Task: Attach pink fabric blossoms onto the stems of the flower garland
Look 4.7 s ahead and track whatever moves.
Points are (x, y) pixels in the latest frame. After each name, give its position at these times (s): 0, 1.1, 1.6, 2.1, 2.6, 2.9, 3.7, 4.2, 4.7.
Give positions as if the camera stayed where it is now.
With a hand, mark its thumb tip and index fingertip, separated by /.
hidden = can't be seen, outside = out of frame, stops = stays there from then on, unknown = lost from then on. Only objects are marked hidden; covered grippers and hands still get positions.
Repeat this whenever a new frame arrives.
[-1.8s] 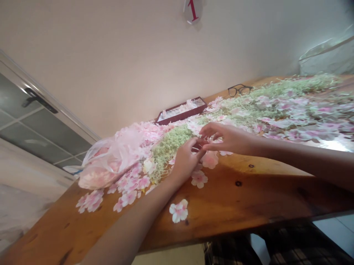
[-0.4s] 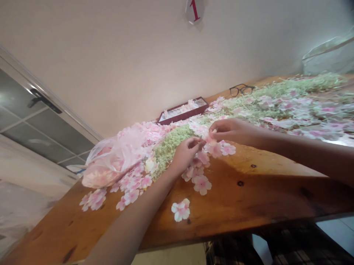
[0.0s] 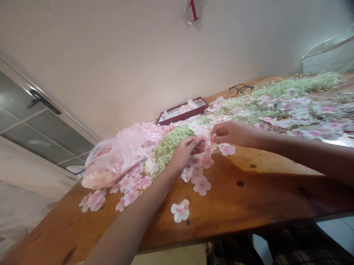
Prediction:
pink fabric blossom: (211, 145) (211, 138) (209, 147) (210, 139) (209, 145) (209, 143) (204, 150) (206, 144) (210, 146)
left hand: (201, 138)/(204, 142) (204, 141)/(204, 141) (200, 138)/(200, 140) (205, 141)/(205, 142) (206, 144)/(205, 144) (209, 148)/(206, 146) (201, 137)/(202, 141) (199, 136)/(199, 141) (197, 137)/(197, 138)
right hand: (214, 139)/(212, 141) (209, 137)/(212, 142) (211, 139)/(213, 142) (209, 141)/(209, 143) (207, 142)/(207, 140) (206, 148)/(205, 144) (209, 135)/(213, 137) (206, 144)/(209, 147) (211, 145)/(212, 147)

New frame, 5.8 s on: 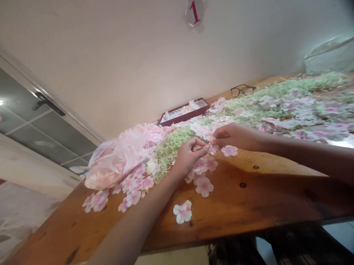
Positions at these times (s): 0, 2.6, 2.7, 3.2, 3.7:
left hand: (210, 147)/(205, 149) (211, 144)/(212, 144) (212, 147)/(214, 147) (214, 152)/(217, 153) (220, 160)/(225, 161)

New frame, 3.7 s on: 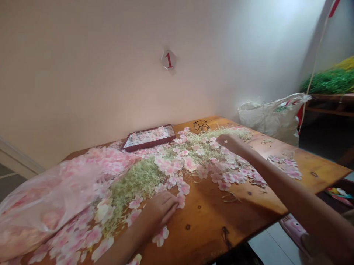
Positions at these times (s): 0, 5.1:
right hand: (220, 142)/(217, 143) (228, 134)/(227, 137)

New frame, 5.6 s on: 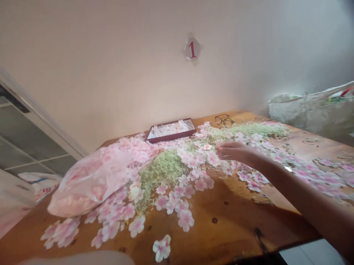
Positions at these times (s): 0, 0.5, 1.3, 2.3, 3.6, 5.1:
right hand: (220, 149)/(216, 151) (213, 182)/(215, 188) (211, 181)/(217, 189) (215, 171)/(214, 176) (197, 170)/(191, 166) (211, 152)/(210, 153)

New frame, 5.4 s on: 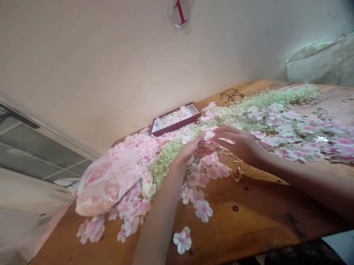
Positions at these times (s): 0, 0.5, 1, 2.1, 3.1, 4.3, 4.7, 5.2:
pink fabric blossom: (210, 136) (214, 141) (214, 138) (212, 142) (211, 141) (216, 139) (215, 140) (218, 142)
left hand: (206, 134)/(210, 141) (211, 138)/(214, 140) (211, 140)/(211, 141) (207, 139)/(206, 142) (208, 139)/(207, 142) (214, 141)/(213, 141) stops
right hand: (219, 141)/(214, 141) (215, 143)/(217, 137) (216, 138)/(219, 143) (224, 149)/(223, 152) (216, 143)/(217, 145) (217, 141)/(219, 145) (217, 141)/(218, 144) (220, 144)/(222, 145)

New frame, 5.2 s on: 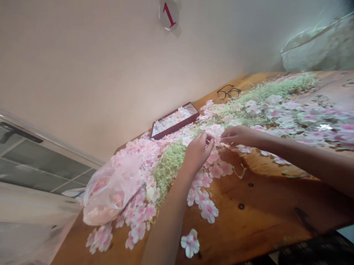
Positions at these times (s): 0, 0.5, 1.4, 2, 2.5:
pink fabric blossom: (217, 140) (216, 138) (218, 133) (217, 135) (216, 135)
left hand: (214, 141)/(214, 141) (217, 144)/(218, 142) (234, 161)/(236, 161) (212, 137)/(215, 137) (213, 138)/(216, 139)
right hand: (220, 141)/(222, 142) (216, 144)/(212, 144) (219, 132)/(222, 134) (218, 135)/(222, 135) (218, 136)/(222, 135)

